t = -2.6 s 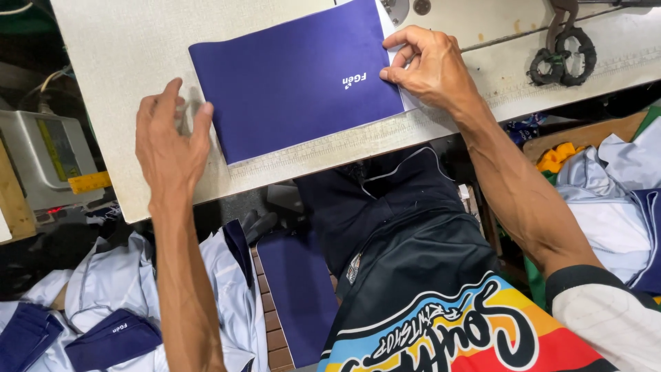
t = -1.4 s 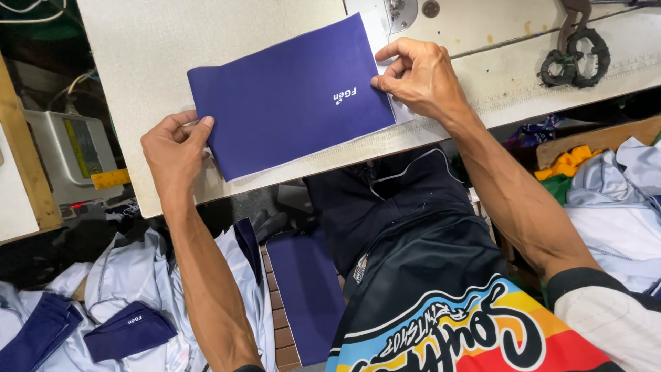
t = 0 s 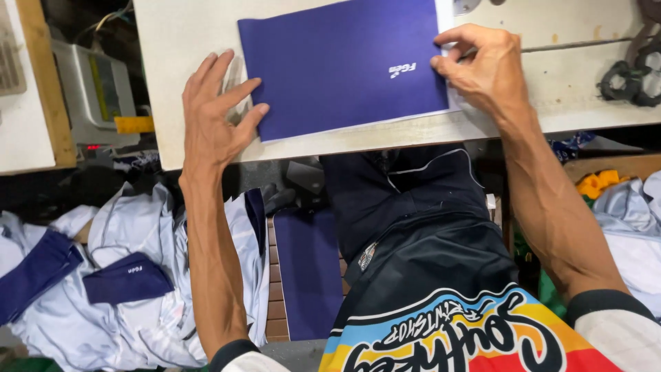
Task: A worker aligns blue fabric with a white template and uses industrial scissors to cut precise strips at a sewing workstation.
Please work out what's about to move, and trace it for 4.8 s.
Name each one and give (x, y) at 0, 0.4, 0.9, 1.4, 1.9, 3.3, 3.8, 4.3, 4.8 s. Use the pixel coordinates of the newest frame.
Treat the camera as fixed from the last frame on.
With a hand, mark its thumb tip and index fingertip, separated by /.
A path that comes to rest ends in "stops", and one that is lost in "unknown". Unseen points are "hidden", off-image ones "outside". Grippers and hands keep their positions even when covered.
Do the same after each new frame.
blue fabric strip with FGen logo: (346, 64) (353, 60) (354, 59) (357, 61) (354, 54) (339, 67) (324, 75) (311, 74) (317, 72)
left hand: (268, 104)/(259, 80) (276, 103)/(263, 58) (280, 110)/(265, 55) (282, 113)/(267, 58) (282, 111)/(270, 55) (266, 134)/(252, 80) (258, 139)/(238, 84) (402, 79)/(400, 26) (411, 87)/(406, 31)
right hand: (438, 58)/(437, 41) (446, 46)/(447, 31) (448, 46)/(451, 30) (449, 46)/(452, 31) (450, 47)/(451, 28) (427, 62)/(432, 44) (408, 69)/(414, 54) (411, 66)/(416, 51) (428, 40)/(427, 37)

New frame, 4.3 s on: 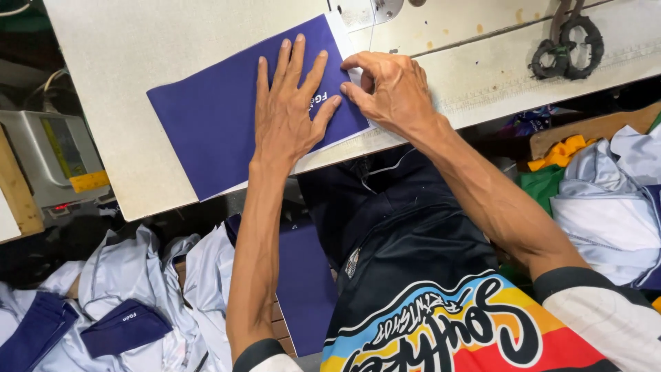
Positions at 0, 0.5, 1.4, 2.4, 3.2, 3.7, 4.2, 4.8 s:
blue fabric strip with FGen logo: (248, 109) (252, 106) (257, 104) (227, 123) (225, 130) stops
large scissors with wrapped handles: (566, 35) (566, 35) (566, 35) (566, 35) (454, 195) (400, 187) (396, 184) (394, 180)
left hand: (338, 97)/(322, 48) (348, 103)/(330, 51) (351, 103)/(332, 51) (326, 107)/(298, 56) (325, 108)/(293, 57) (320, 102)/(293, 56) stops
right hand: (343, 83)/(345, 68) (354, 55)/(353, 53) (356, 54)/(353, 51) (581, 38)/(598, 21) (497, 225)/(479, 240) (413, 229)/(429, 225) (406, 231)/(426, 226) (412, 230)/(417, 224)

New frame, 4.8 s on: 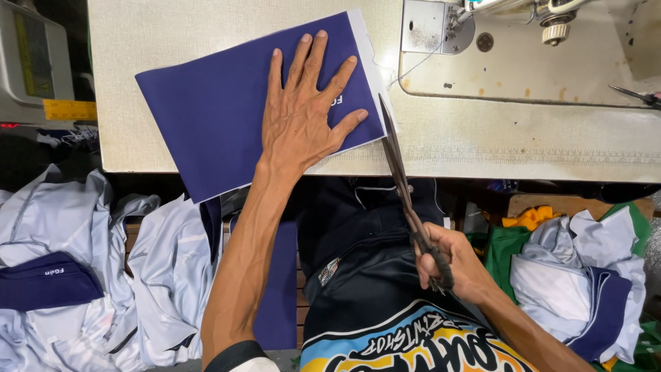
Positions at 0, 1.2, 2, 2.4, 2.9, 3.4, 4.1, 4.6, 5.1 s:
blue fabric strip with FGen logo: (256, 107) (258, 106) (260, 104) (260, 105) (259, 105) (259, 105) (253, 58) (254, 6) outside
large scissors with wrapped handles: (411, 209) (395, 165) (390, 140) (390, 137) (387, 124) (384, 115) (543, 241) (533, 181) (563, 103)
left hand: (366, 109)/(354, 54) (359, 101)/(348, 47) (359, 99)/(348, 45) (359, 98)/(347, 45) (358, 99)/(346, 44) (358, 100)/(345, 45) (350, 78)/(346, 17) (354, 31)/outside (368, 27)/outside
right hand: (419, 263)/(422, 258) (397, 211)/(412, 216) (389, 187)/(404, 193) (394, 182)/(403, 190) (382, 166)/(401, 177) (382, 156)/(397, 168) (517, 275)/(495, 272) (504, 222)/(513, 241) (537, 157)/(564, 172)

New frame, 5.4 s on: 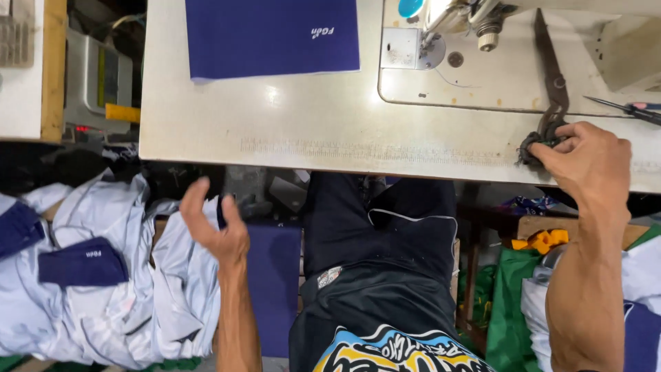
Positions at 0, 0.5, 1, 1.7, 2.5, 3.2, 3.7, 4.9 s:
blue fabric strip with FGen logo: (273, 33) (273, 33) (273, 33) (273, 33) (273, 33) (273, 33) (289, 5) (289, 199)
blue fabric strip with FGen logo: (273, 289) (271, 283) (273, 279) (447, 253) (352, 111) (359, 97) (356, 102) (466, 81)
left hand: (230, 194)/(210, 183) (265, 274)/(242, 270) (275, 289)/(278, 274) (289, 309)/(285, 301) (228, 101)/(199, 71) (256, 102)/(225, 66) (224, 2)/(195, 2) unknown
right hand: (534, 145)/(554, 137) (457, 215)/(458, 209) (368, 253)/(357, 216) (586, 201)/(583, 187) (501, 97)/(510, 99) (481, 121)/(486, 115) (498, 115)/(499, 111) (349, 222)/(343, 201)

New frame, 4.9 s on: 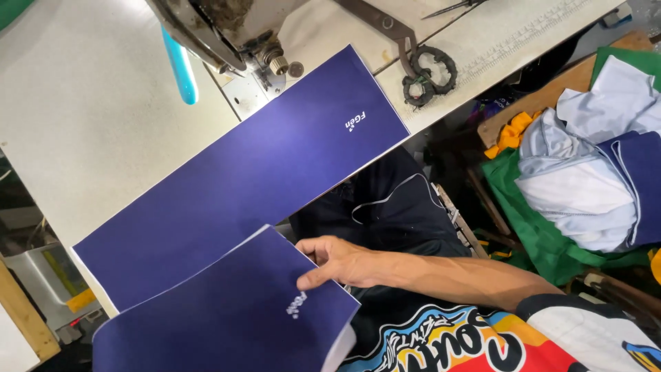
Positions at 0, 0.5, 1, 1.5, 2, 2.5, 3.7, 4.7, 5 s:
blue fabric strip with FGen logo: (222, 315) (230, 272) (190, 217) (251, 185) (268, 174) (249, 191) (265, 178) stops
right hand: (295, 285)/(284, 266) (340, 171)/(354, 177) (310, 147)/(326, 158) (368, 88)/(372, 85) (381, 75)/(391, 74) (382, 93)/(388, 89) (395, 109)/(401, 98) (401, 108)/(410, 100) (401, 121)/(410, 107)

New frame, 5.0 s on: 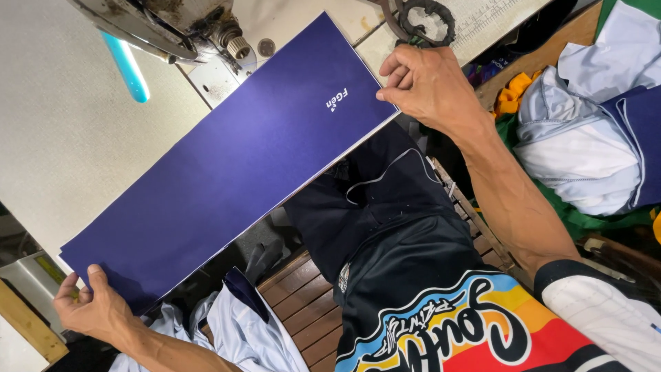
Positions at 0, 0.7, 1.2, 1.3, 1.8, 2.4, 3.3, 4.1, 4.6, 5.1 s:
blue fabric strip with FGen logo: (236, 166) (232, 167) (232, 166) (237, 164) (246, 158) (268, 132) (218, 178) (227, 167) (217, 185) (217, 185)
large scissors with wrapped handles: (411, 18) (411, 18) (411, 18) (411, 18) (411, 18) (411, 18) (411, 18) outside (331, 298) (217, 361)
left hand: (92, 270)/(78, 275) (91, 270)/(75, 274) (97, 275)/(63, 276) (95, 279)/(62, 280) (97, 279)/(64, 283) (115, 265)/(90, 259) (159, 235)/(119, 220) (166, 229)/(123, 215) (84, 290)/(56, 278) (75, 309)/(52, 295)
right hand: (375, 96)/(384, 80) (376, 94)/(372, 79) (380, 85)/(373, 69) (385, 80)/(379, 65) (393, 71)/(388, 55) (390, 73)/(386, 55) (350, 100)/(348, 69) (463, 32)/(466, 23) (351, 344)/(374, 326) outside

